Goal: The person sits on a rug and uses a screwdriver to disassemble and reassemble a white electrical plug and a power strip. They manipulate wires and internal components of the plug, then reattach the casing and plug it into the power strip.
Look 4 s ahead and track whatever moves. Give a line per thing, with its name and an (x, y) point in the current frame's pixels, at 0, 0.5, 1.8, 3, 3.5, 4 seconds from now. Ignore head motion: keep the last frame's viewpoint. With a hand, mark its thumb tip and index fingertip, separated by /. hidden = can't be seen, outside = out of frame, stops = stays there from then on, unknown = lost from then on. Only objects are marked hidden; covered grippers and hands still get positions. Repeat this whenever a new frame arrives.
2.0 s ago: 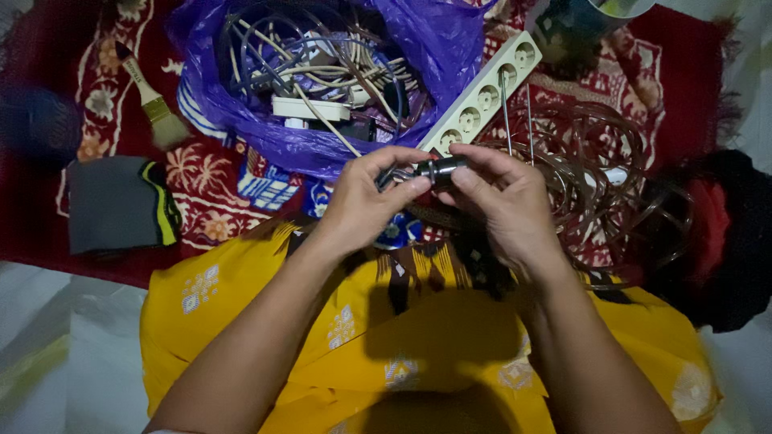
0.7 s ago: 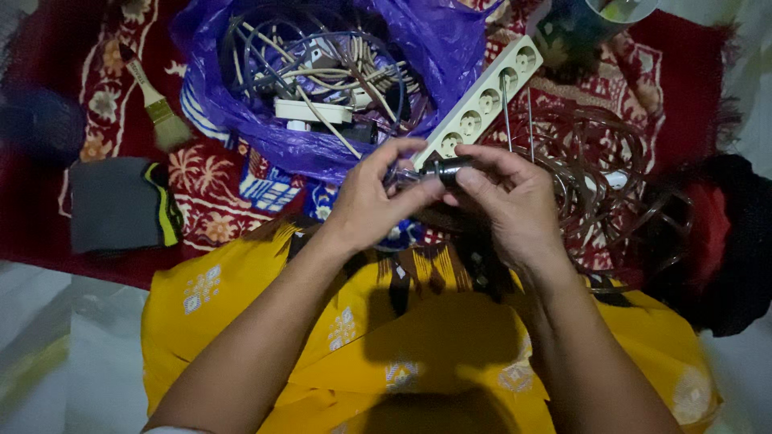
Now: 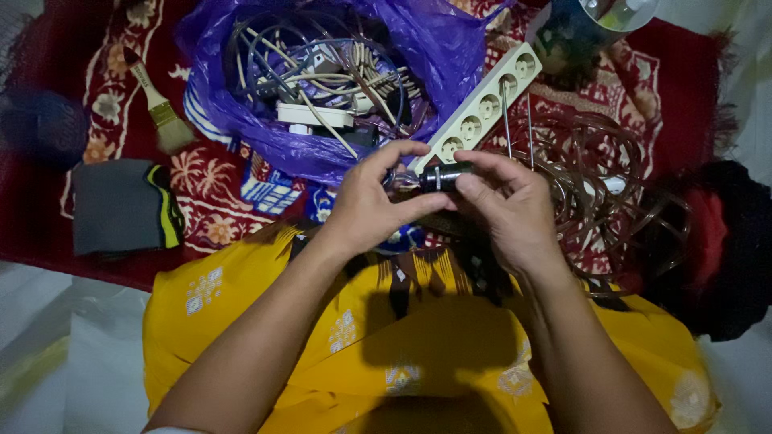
black lamp socket: (446, 178) (446, 175) (451, 168) (467, 172) (475, 183) (474, 186)
blue-grey electrical cable: (402, 181) (401, 180) (405, 170) (421, 167) (431, 181) (430, 182)
left hand: (438, 202)/(422, 157) (434, 193)/(422, 156) (429, 214)/(411, 131) (401, 171)/(409, 167) (423, 188)/(424, 181) (416, 185)/(436, 170)
right hand: (463, 181)/(459, 156) (461, 181)/(457, 156) (473, 164)/(465, 152) (487, 170)/(472, 151) (450, 197)/(460, 180) (448, 193)/(450, 176)

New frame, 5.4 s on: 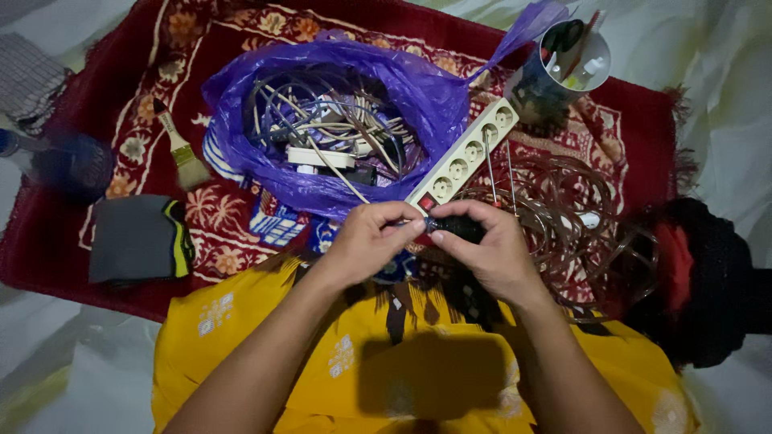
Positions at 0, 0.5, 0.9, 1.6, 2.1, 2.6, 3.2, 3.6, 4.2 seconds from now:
blue-grey electrical cable: (427, 224) (433, 221) (434, 224) (431, 227) hidden hidden (409, 224) (410, 229) (404, 205)
left hand: (420, 226)/(422, 229) (416, 224)/(421, 218) (420, 229)/(430, 220) (427, 222)/(419, 220) (416, 220)/(411, 218) (413, 222)/(406, 222) (417, 231)/(410, 232) (423, 231)/(422, 228) (397, 214)/(403, 201)
right hand: (437, 237)/(433, 217) (448, 230)/(439, 213) (447, 230)/(436, 215) (431, 234)/(436, 218) (424, 236)/(426, 222) (426, 236)/(435, 224) (453, 224)/(446, 202) (455, 224)/(452, 194) (460, 245)/(462, 208)

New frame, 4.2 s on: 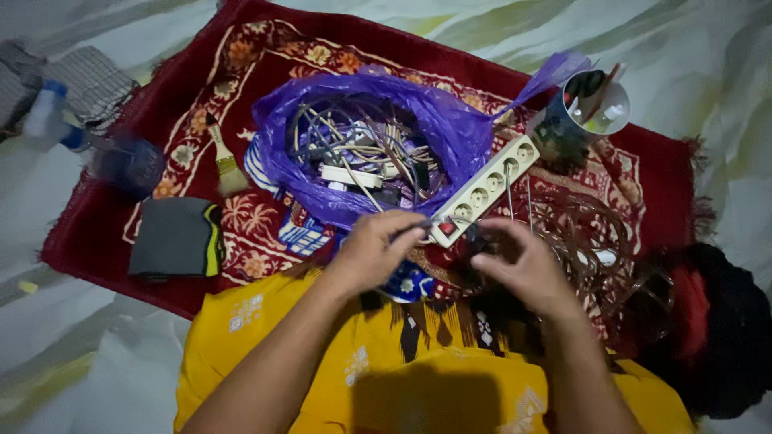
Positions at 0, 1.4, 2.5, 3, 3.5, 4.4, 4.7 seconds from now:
black lamp socket: (481, 240) hidden hidden hidden hidden (456, 232) (462, 239)
blue-grey electrical cable: (427, 224) (454, 203) (429, 223) (438, 226) (447, 227) (444, 232) (453, 225)
left hand: (421, 232)/(427, 220) (423, 185)/(455, 177) (416, 233)/(411, 175) (409, 210)/(407, 203) (433, 228)/(438, 225) (449, 256)/(433, 246) (444, 245)/(441, 242)
right hand: (477, 266)/(482, 232) (492, 241)/(478, 214) (430, 240)/(442, 218) (474, 213)/(461, 214) (478, 213)/(462, 219) (472, 222)/(461, 220) (484, 210)/(471, 204)

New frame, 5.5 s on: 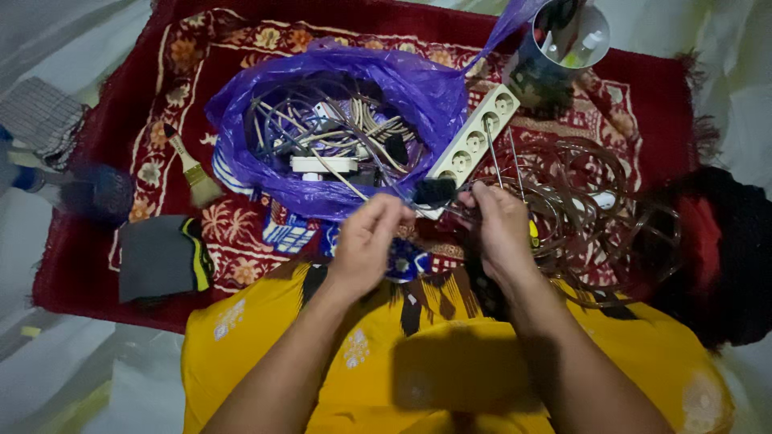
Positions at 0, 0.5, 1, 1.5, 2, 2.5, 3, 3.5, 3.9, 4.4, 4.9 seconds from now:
black lamp socket: (434, 192) (449, 196) (467, 201) (490, 208) hidden hidden hidden hidden hidden (629, 192) hidden
blue-grey electrical cable: (432, 211) (421, 210) (434, 218) (494, 162) (501, 179) (478, 218) (535, 194) (463, 221) (606, 135) (769, 47) (515, 189)
left hand: (398, 208)/(408, 218) (410, 233)/(400, 228) (412, 221)/(415, 215) (393, 228)/(396, 212) (481, 285)/(493, 272) (452, 196)/(444, 189) (450, 277)/(478, 259) (454, 207)/(434, 198) (397, 172)/(405, 152) (439, 255)/(465, 225) (503, 285)/(499, 266)
right hand: (477, 185)/(467, 194) (453, 208)/(448, 202) (447, 243)/(436, 237) (647, 120)/(619, 122) (507, 182)/(486, 166) (505, 218)/(480, 222) (593, 154)/(578, 132) (481, 206)/(448, 208) (745, 135)/(699, 148) outside (512, 165)/(496, 134)

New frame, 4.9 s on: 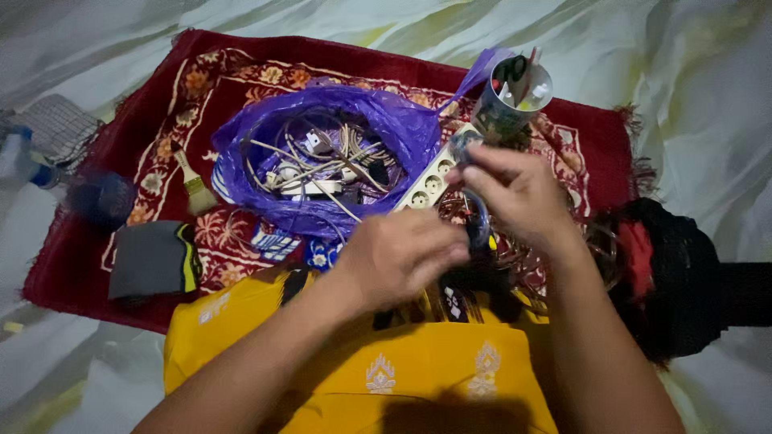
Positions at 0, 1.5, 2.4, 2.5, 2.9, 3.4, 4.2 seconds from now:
blue-grey electrical cable: (470, 187) (425, 208) (434, 191) (420, 193) (431, 236) (602, 119) (477, 179)
left hand: (461, 260)/(458, 245) (414, 197)/(404, 189) (438, 248)/(433, 239) (431, 236)/(417, 218) (392, 192)/(390, 191) (404, 247)/(413, 231) (332, 32)/(329, 49)
right hand: (470, 171)/(457, 148) (438, 200)/(419, 198) (437, 197)/(428, 197) (428, 207)/(418, 201) (454, 209)/(430, 232) (677, 111)/(636, 112) (476, 185)/(475, 176)

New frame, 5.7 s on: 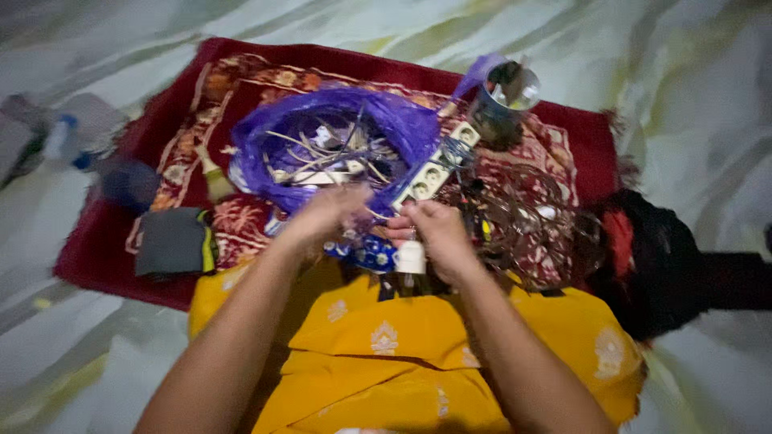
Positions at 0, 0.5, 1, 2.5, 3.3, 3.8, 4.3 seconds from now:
white electrical plug: (410, 257) (361, 220) (372, 201) (366, 195) stops
black and yellow screwdriver: (485, 215) (487, 218) (489, 222) (490, 198) (485, 198) (473, 203) (468, 199)
left hand: (367, 199)/(366, 198) (354, 199)/(370, 199) (362, 193)/(371, 185) (352, 191)/(363, 180) (344, 187)/(368, 182) (343, 187)/(368, 179) (352, 189)/(365, 180)
right hand: (409, 209)/(399, 214) (481, 215)/(492, 211) (482, 239)/(502, 223) (523, 197)/(528, 189) (518, 196)/(523, 187) (505, 201)/(513, 191) (499, 196)/(510, 190)

